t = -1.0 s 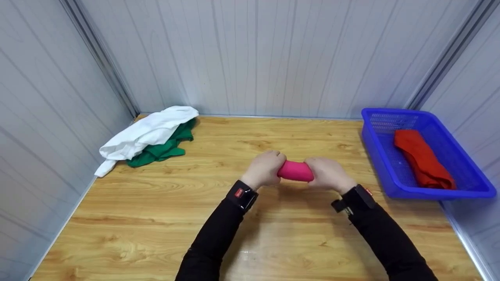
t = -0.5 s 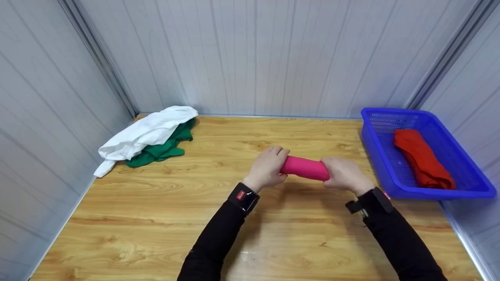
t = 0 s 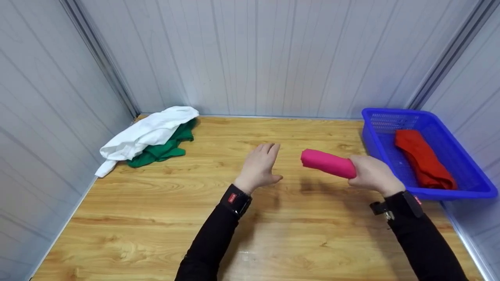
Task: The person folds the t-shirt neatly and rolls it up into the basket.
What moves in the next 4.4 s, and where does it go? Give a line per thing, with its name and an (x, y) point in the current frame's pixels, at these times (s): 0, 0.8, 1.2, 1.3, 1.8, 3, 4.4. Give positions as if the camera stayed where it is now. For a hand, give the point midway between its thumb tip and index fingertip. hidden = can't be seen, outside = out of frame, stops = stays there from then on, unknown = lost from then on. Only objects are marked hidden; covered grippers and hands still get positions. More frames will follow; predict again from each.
rolled pink t-shirt: (334, 165) (374, 143) (391, 133) (394, 131) (404, 129) (398, 140) (396, 157)
left hand: (278, 159) (258, 169) (249, 179) (247, 180) (242, 184) (234, 187) (233, 187)
right hand: (347, 173) (382, 158) (395, 149) (399, 148) (406, 146) (405, 155) (397, 164)

